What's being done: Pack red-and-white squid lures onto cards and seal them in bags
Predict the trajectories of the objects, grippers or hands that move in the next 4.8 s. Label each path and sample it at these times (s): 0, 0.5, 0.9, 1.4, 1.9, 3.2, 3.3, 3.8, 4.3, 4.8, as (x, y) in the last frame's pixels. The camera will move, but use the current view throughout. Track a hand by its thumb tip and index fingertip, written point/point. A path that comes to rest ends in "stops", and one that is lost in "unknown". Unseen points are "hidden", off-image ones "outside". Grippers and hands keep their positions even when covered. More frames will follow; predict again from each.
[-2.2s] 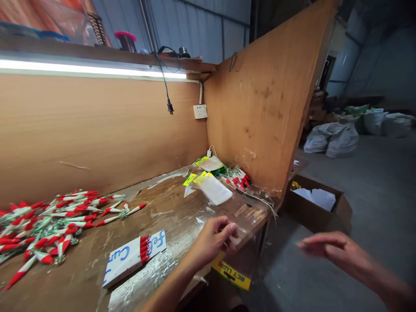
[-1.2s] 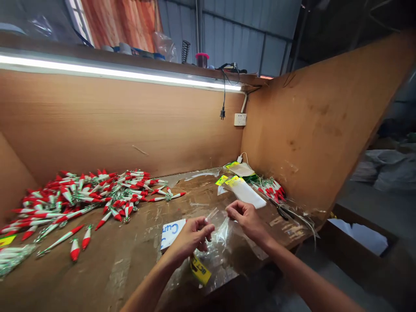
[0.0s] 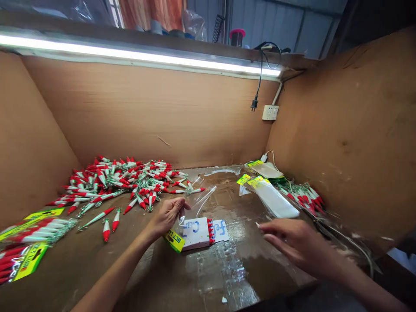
white cardboard sleeve with blue lettering: (202, 232) (195, 242) (221, 227) (231, 213) (224, 226) (220, 223) (221, 224) (217, 222) (192, 186) (197, 178)
clear lure bag with yellow header: (187, 224) (172, 225) (177, 196) (198, 222) (191, 218) (187, 220) (189, 218) (189, 221) (182, 215) (197, 214)
bunch of red-and-white squid lures: (211, 231) (214, 227) (215, 224) (228, 213) (221, 228) (213, 220) (213, 226) (208, 225) (204, 220) (198, 213)
left hand: (186, 200)/(189, 210) (175, 209)/(174, 213) (173, 203)/(177, 190) (196, 222)/(203, 210) (212, 251)/(212, 219) (213, 243)/(219, 232) (213, 246)/(217, 220) (212, 252)/(212, 211) (204, 203)/(205, 186) (204, 192)/(206, 180)
right hand: (270, 236)/(261, 230) (205, 263)/(185, 230) (221, 231)/(217, 210) (238, 226)/(231, 197) (236, 242)/(221, 208) (221, 239)/(216, 220) (222, 239)/(218, 222) (222, 242)/(219, 224) (201, 170)/(205, 147) (189, 187)/(197, 155)

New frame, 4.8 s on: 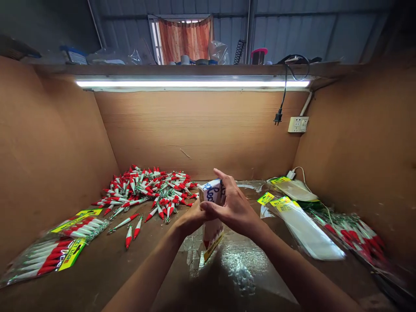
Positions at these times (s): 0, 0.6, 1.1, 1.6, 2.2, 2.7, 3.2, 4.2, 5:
white cardboard sleeve with blue lettering: (212, 201) (239, 173) (238, 209) stops
clear lure bag with yellow header: (211, 236) (222, 246) (217, 251) (213, 240) (220, 258) (214, 250) (221, 264) (222, 277) (224, 284)
bunch of red-and-white squid lures: (213, 236) (221, 242) (215, 247) (212, 236) (219, 253) (215, 245) (222, 258) (223, 270) (224, 276)
left hand: (220, 212)/(223, 198) (216, 235)/(218, 207) (207, 238)/(215, 209) (202, 211)/(209, 210) (207, 221)/(211, 230) (203, 214)/(212, 213) (214, 219)/(222, 218) (219, 238)/(221, 238) (221, 260)/(224, 245)
right hand: (204, 206)/(214, 172) (236, 172)/(248, 158) (209, 208)/(210, 214) (213, 203)/(210, 197) (207, 213)/(205, 216) (273, 214)/(270, 217) (298, 269)/(294, 252) (230, 239)/(230, 241) (232, 246)/(225, 247)

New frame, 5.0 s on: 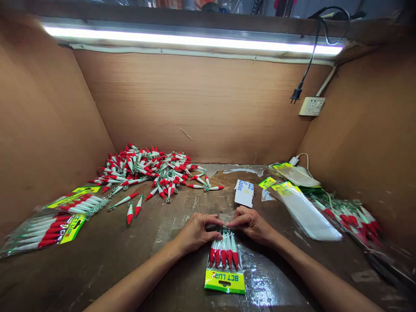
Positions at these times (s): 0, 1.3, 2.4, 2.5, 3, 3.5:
white cardboard sleeve with blue lettering: (244, 193) (244, 193) (200, 239) (197, 241) (196, 235) (196, 222)
clear lure bag with yellow header: (224, 258) (212, 270) (68, 200) stops
bunch of red-and-white squid lures: (224, 251) (212, 262) (67, 201) stops
red-and-white squid lure: (215, 188) (215, 188) (215, 188) (214, 189) (219, 193) (211, 218)
left hand: (222, 239)/(226, 225) (211, 241)/(209, 224) (214, 247)/(207, 204) (209, 254)/(201, 208) (190, 259)/(197, 206) (191, 237)/(196, 202)
right hand: (234, 226)/(226, 226) (233, 224)/(233, 235) (226, 194)/(224, 191) (221, 194)/(219, 186) (221, 191)/(218, 200) (219, 217)/(219, 217)

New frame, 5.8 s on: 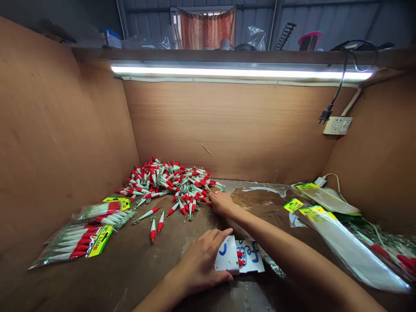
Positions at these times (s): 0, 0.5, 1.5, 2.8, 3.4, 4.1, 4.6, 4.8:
white cardboard sleeve with blue lettering: (233, 256) (235, 257) (235, 254) (236, 260) (234, 243) (241, 253) (244, 257) (242, 257)
red-and-white squid lure: (208, 200) (254, 217) (242, 252) hidden hidden hidden hidden hidden
red-and-white squid lure: hidden (220, 196) (216, 193) (242, 248) hidden hidden hidden hidden
red-and-white squid lure: hidden hidden hidden (216, 192) (234, 182) (250, 243) stops
left hand: (231, 281)/(234, 231) (230, 281)/(235, 231) (232, 280)/(234, 229) (233, 288)/(236, 232) (226, 263)/(233, 223) (234, 270)/(237, 229) (238, 275)/(241, 243) (237, 275)/(241, 243)
right hand: (206, 201)/(205, 196) (258, 214)/(254, 205) (221, 195)/(222, 192) (230, 208)/(228, 210) (236, 188)/(229, 181) (255, 241)/(254, 239) (254, 242)/(254, 241) (255, 245)/(255, 242)

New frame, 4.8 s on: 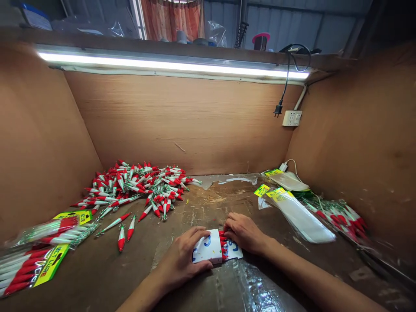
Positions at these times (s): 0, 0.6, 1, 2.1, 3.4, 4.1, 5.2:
white cardboard sleeve with blue lettering: (214, 247) (216, 246) (215, 246) (199, 252) (228, 238) (228, 246) (240, 234)
clear lure bag with yellow header: (298, 213) (298, 213) (296, 206) (167, 249) (171, 259) (186, 258) (182, 254)
left hand: (210, 264)/(212, 235) (208, 263)/(212, 235) (208, 258)/(210, 229) (184, 219)/(184, 227) (185, 233)/(189, 238) (198, 252)/(203, 231) (181, 259)/(183, 232)
right hand: (227, 234)/(228, 231) (261, 203)/(263, 202) (278, 197)/(277, 199) (206, 260)/(198, 237) (250, 248)/(232, 227) (249, 258)/(231, 236) (260, 244)/(241, 222)

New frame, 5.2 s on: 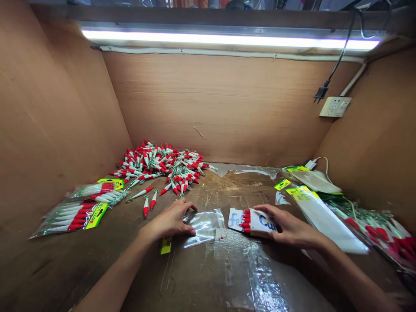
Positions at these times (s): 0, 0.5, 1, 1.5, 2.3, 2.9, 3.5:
white cardboard sleeve with blue lettering: (254, 222) (250, 214) (254, 216) (254, 216) (249, 212) (245, 225) (246, 224)
clear lure bag with yellow header: (196, 229) (194, 222) (192, 223) (195, 228) (191, 232) (193, 243) (192, 250)
left hand: (194, 233)/(196, 210) (192, 225)/(191, 208) (192, 225)/(191, 209) (196, 225)/(193, 209) (201, 221)/(196, 221) (204, 232)/(206, 225) (206, 238)/(208, 228)
right hand: (273, 236)/(255, 211) (250, 229)/(244, 224) (232, 301)/(220, 292) outside/(212, 286) (258, 224)/(254, 199) (258, 236)/(249, 205) (260, 237)/(250, 206)

